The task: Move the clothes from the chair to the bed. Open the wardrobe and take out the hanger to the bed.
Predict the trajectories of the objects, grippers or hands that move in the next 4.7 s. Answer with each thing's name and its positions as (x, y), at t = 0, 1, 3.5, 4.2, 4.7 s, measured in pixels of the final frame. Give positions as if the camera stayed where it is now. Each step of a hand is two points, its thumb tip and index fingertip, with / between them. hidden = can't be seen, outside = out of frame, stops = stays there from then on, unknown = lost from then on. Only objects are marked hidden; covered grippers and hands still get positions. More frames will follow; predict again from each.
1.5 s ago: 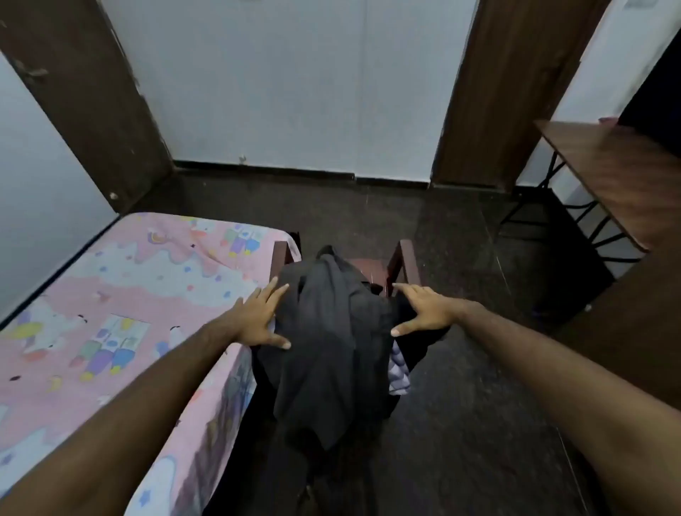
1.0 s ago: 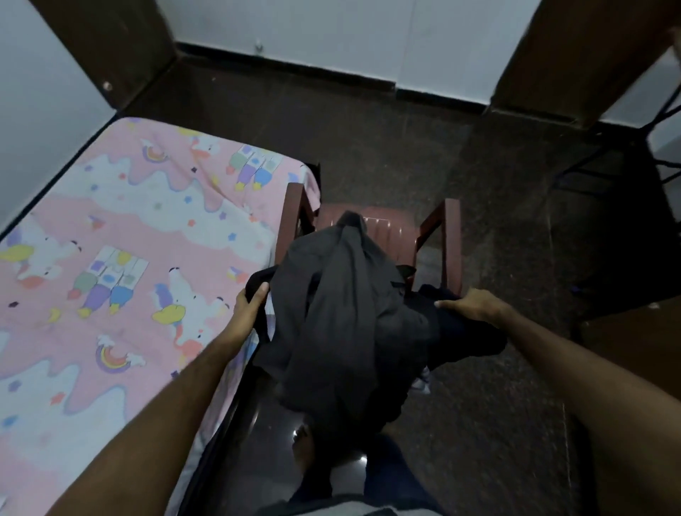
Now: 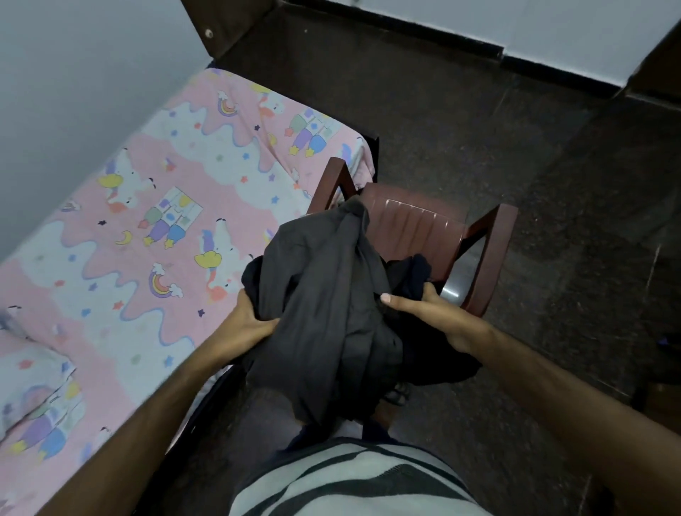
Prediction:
black shirt: (319, 303) (56, 324) (148, 193) (140, 206) (65, 181)
pile of mixed clothes: (410, 330) (203, 326) (112, 161) (115, 155) (28, 135)
left hand: (295, 317)/(266, 284) outside (146, 193)/(129, 176) (152, 199)/(128, 175) (61, 174)/(45, 148)
right hand: (381, 293)/(412, 278) (48, 241)/(92, 228) (157, 194)/(157, 197) (140, 175)/(144, 162) (97, 160)/(90, 126)

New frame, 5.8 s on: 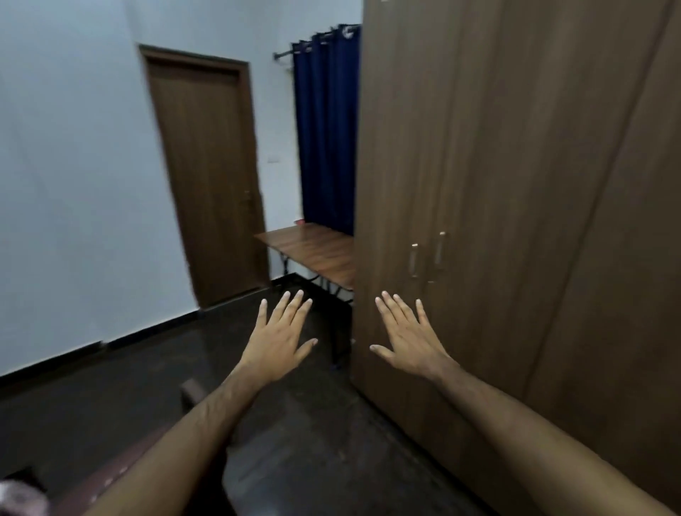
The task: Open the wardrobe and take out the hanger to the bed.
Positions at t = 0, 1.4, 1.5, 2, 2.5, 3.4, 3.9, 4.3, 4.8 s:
wooden wardrobe door: (521, 234) (505, 215) (486, 212) (510, 233) (554, 240) (575, 283) (547, 248) hidden hidden
wooden wardrobe door: (396, 202) (396, 202) (396, 202) (396, 202) (396, 202) (400, 210) (400, 212) (380, 224) (331, 215)
left hand: (315, 341)/(304, 308) (423, 255)/(434, 251) (424, 251)/(428, 254) (476, 279)/(476, 245) (511, 311)/(524, 270) (418, 252)/(414, 232) (414, 249)/(414, 245) (377, 239)/(376, 241) (335, 224)/(326, 212)
right hand: (371, 341)/(382, 294) (421, 271)/(428, 267) (419, 276)/(424, 275) (440, 333)/(475, 330) (485, 361)/(512, 350) (471, 280)/(488, 247) (427, 231)/(443, 229) (381, 232)/(376, 233) (335, 228)/(346, 218)

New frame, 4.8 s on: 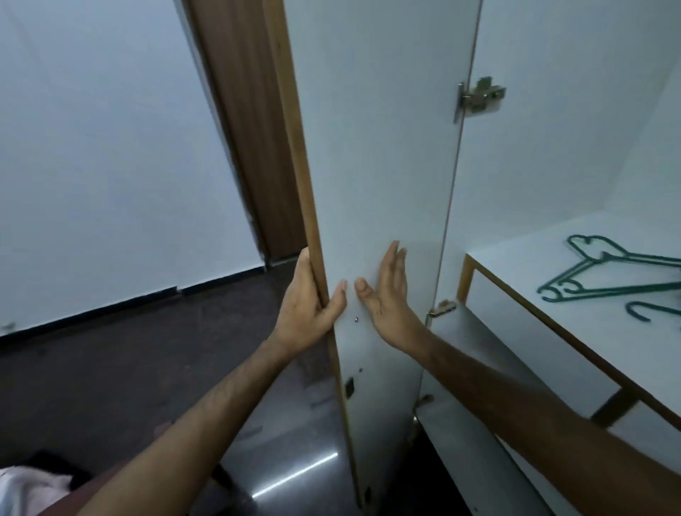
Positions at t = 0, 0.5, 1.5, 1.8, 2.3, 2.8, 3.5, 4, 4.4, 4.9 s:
wooden wardrobe door: (378, 213) (355, 205) (463, 197) hidden hidden hidden hidden hidden hidden hidden
bunch of green hangers: (612, 271) (612, 271) (637, 242) (630, 237) outside outside (664, 185) (638, 193) (618, 201) (605, 204)
left hand: (345, 280)/(325, 244) (279, 251)/(247, 197) (616, 295)/(641, 286) (636, 273)/(632, 277) (657, 222)/(669, 223) (647, 210)/(662, 207) (634, 216)/(649, 212) (624, 222)/(638, 219) (622, 221)/(637, 219) (619, 220)/(632, 225)
right hand: (353, 279)/(393, 243) (360, 273)/(359, 222) outside outside outside outside outside outside outside outside

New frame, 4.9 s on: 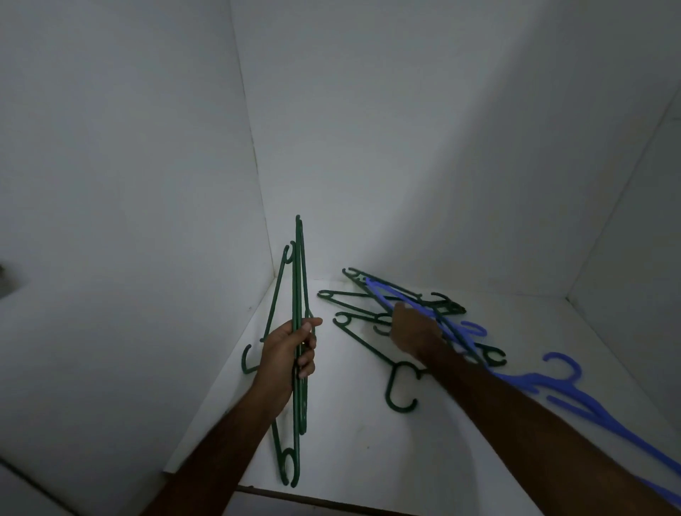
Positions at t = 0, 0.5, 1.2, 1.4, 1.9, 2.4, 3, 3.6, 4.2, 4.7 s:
bunch of green hangers: (293, 346) (304, 310) (312, 332) (312, 332) (302, 337) (295, 347) (295, 345) (308, 346) (365, 351) outside
blue plastic hanger: (426, 317) (319, 291) (340, 351) (343, 347) (342, 346) (343, 353) (345, 357) (354, 364) (386, 369) outside
blue plastic hanger: (564, 404) (564, 404) (582, 408) (540, 338) (398, 294) (405, 323) (430, 326) (435, 351) (474, 355) outside
pair of green hangers: (378, 335) (378, 335) (378, 335) (378, 335) (378, 335) (378, 335) (411, 342) (419, 345) (466, 366) outside
left hand: (308, 327)/(320, 326) (328, 294)/(341, 295) (321, 292)/(325, 293) (320, 290)/(324, 292) (310, 293)/(312, 294) (300, 300)/(304, 304) (302, 301)/(306, 305) (322, 306)/(322, 303) (386, 318)/(388, 312) outside
right hand: (401, 320)/(400, 313) (326, 325)/(323, 302) (508, 408)/(502, 401) (503, 349)/(482, 343) (437, 316)/(439, 323) (402, 345)/(400, 324) (416, 348)/(414, 330) (439, 377)/(439, 366) (447, 346)/(439, 338) outside

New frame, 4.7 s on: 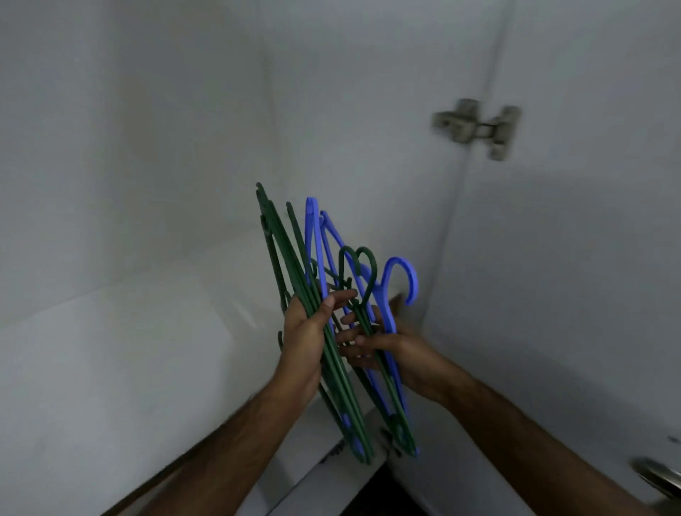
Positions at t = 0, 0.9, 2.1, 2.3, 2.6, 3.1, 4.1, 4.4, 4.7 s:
bunch of green hangers: (319, 325) outside hidden hidden hidden hidden hidden hidden hidden
blue plastic hanger: (328, 314) outside hidden hidden hidden hidden hidden hidden hidden
blue plastic hanger: (378, 314) outside hidden hidden hidden hidden hidden hidden hidden
left hand: (329, 297)/(334, 291) outside unknown
right hand: (354, 342)/(343, 324) outside unknown

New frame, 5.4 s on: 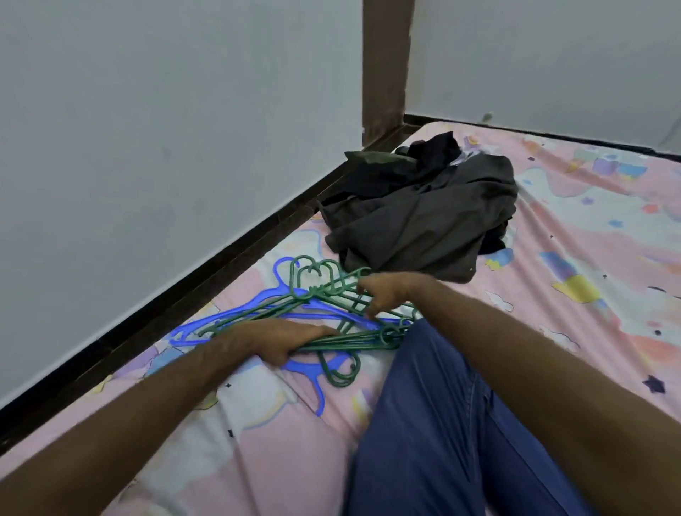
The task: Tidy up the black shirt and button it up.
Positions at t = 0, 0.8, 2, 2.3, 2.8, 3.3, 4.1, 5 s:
black shirt: (426, 223) (426, 220) (523, 299) (510, 310) (559, 361) (565, 348) (582, 383) (566, 376)
bunch of green hangers: (314, 319) (624, 220) stops
blue plastic hanger: (261, 311) (350, 307) hidden hidden hidden hidden hidden hidden
blue plastic hanger: (303, 362) (400, 316) (400, 316) (400, 316) hidden hidden hidden hidden
left hand: (284, 352)/(332, 329) (396, 241)/(398, 223) (519, 248)/(535, 233) (489, 242)/(487, 243) (673, 305)/outside (603, 279)/(582, 258) outside (661, 317)/outside
right hand: (365, 315)/(362, 292) (430, 268)/(420, 256) (632, 282)/(660, 264) (592, 305)/(596, 304) (657, 301)/(658, 294) outside outside outside

